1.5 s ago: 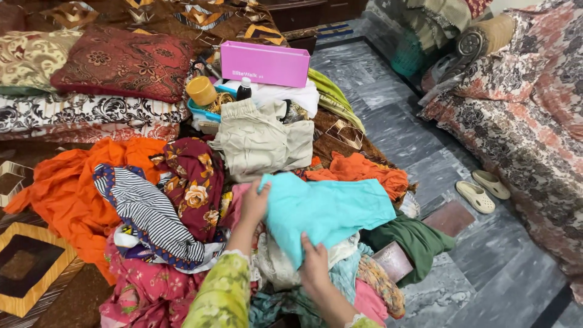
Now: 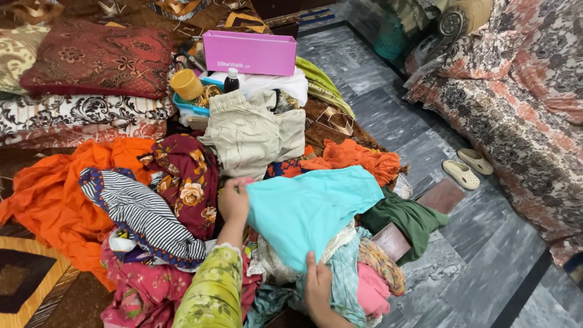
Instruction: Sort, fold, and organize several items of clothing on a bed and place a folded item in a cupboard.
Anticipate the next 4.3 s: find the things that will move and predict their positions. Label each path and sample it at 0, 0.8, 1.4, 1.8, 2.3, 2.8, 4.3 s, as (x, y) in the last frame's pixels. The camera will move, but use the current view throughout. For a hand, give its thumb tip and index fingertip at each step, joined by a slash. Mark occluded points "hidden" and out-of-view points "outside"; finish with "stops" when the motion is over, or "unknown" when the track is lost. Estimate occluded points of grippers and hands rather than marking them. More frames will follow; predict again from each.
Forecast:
turquoise garment: (302, 211) (308, 214) (299, 222) (285, 227) (244, 233) (263, 216) (247, 236)
left hand: (247, 182)/(248, 183) (264, 183)/(255, 181) (261, 227)/(261, 225) (261, 233)/(254, 227) (217, 238)/(216, 232) (245, 215)/(233, 209) (191, 228)/(226, 214)
right hand: (312, 255)/(308, 275) (337, 227)/(336, 232) (281, 233)/(275, 215) (266, 244)/(262, 220) (240, 252)/(234, 228) (262, 212)/(271, 209) (271, 211)/(264, 204)

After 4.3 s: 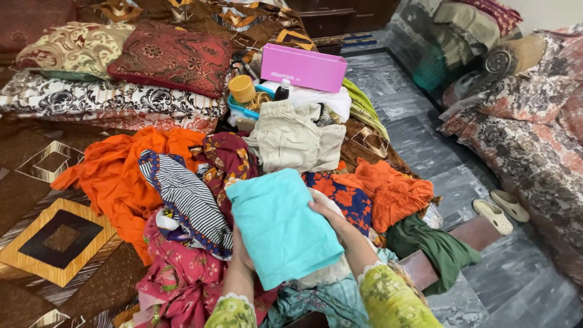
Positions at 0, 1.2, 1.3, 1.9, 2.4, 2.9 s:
turquoise garment: (282, 226) (269, 225) (270, 224) (270, 236) stops
left hand: (232, 211)/(264, 202) (269, 252)/(249, 219) (271, 252)/(250, 218) (286, 247)/(267, 214) stops
right hand: (309, 204)/(301, 198) (237, 174)/(244, 171) (239, 174)/(246, 171) (238, 203)/(246, 195) (234, 196)/(236, 186) (235, 187)/(233, 181)

